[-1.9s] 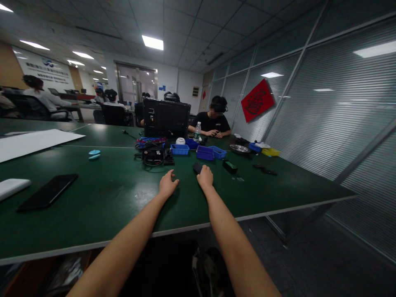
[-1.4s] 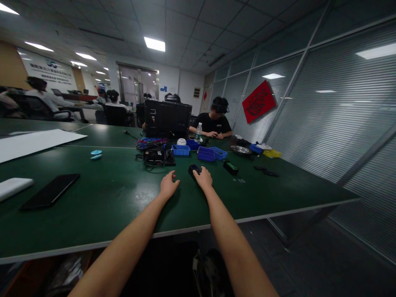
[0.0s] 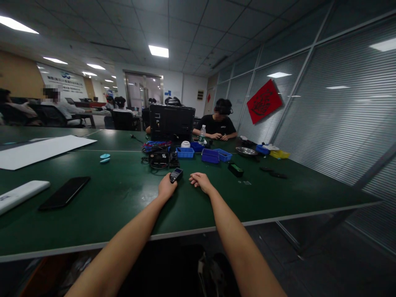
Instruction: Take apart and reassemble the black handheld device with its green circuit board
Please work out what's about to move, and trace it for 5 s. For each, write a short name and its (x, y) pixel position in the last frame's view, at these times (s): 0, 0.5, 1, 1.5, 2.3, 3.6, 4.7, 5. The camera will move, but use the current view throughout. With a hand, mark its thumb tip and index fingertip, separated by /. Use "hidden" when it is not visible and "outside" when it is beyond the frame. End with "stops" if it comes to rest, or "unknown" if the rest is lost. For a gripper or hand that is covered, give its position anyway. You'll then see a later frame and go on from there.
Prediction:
black handheld device casing: (176, 175) (145, 174) (107, 172) (122, 173) (183, 177) (204, 164) (185, 181) (183, 180)
left hand: (175, 182)/(172, 174) (145, 180)/(141, 174) (111, 176)/(97, 175) (125, 178)/(114, 176) (182, 191)/(180, 177) (176, 185)/(177, 179) (179, 183)/(176, 173) (181, 186)/(180, 172)
right hand: (192, 176)/(191, 176) (196, 174)/(195, 174) (196, 175)/(194, 175) (195, 175)/(194, 175) (188, 175)/(189, 171) (204, 167)/(208, 164) (196, 175)/(195, 181) (195, 172)/(192, 177)

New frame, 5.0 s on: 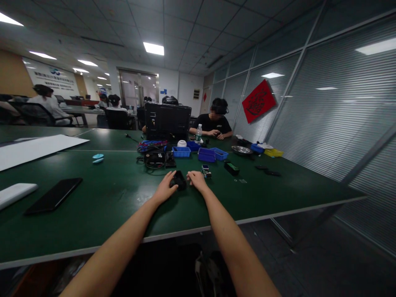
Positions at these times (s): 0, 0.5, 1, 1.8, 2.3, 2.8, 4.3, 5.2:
green circuit board with display: (206, 171) (203, 170) (196, 172) (190, 174) (185, 175) (193, 164) (183, 178) (180, 181)
left hand: (177, 186)/(176, 172) (178, 187)/(179, 178) (178, 187)/(179, 178) (178, 186)/(172, 170) (179, 189)/(175, 175) (180, 187)/(177, 177) (177, 183)/(173, 172) (184, 189)/(182, 176)
right hand: (191, 171)/(188, 176) (203, 172)/(208, 174) (197, 176)/(202, 173) (191, 177)/(194, 173) (189, 180)/(189, 174) (196, 169)/(198, 164) (188, 183)/(188, 175) (185, 180)/(184, 178)

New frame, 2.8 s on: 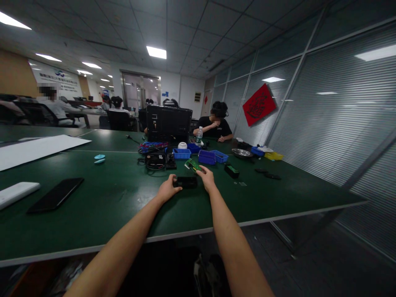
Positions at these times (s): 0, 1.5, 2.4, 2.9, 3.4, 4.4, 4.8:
black handheld device casing: (185, 182) (183, 183) (181, 186) (178, 180) (177, 179) (172, 177) (159, 176)
green circuit board with display: (194, 166) (183, 180) (180, 182) (179, 176) hidden hidden hidden
left hand: (180, 188)/(177, 178) (177, 185)/(174, 173) (185, 191)/(183, 178) (179, 182)/(175, 175) (172, 181)/(172, 175) (176, 184)/(177, 178) (160, 182)/(161, 172)
right hand: (197, 171)/(198, 166) (188, 184)/(188, 177) (185, 181)/(184, 179) (186, 178)/(183, 175) (184, 180)/(180, 173) (183, 179)/(181, 176) (184, 180)/(181, 179)

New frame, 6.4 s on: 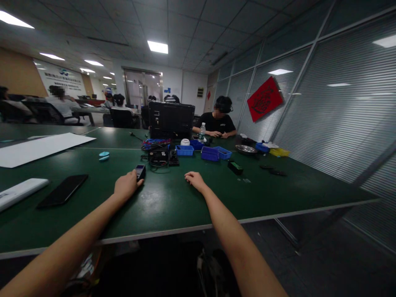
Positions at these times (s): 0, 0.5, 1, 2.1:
black handheld device casing: (140, 173) (173, 174) (183, 173) (209, 168)
left hand: (143, 180)/(136, 175) (178, 182)/(171, 174) (174, 185)/(175, 170) (175, 183)/(175, 172)
right hand: (187, 178)/(184, 177) (187, 177)/(184, 176) (179, 178)/(186, 168) (207, 172)/(213, 170)

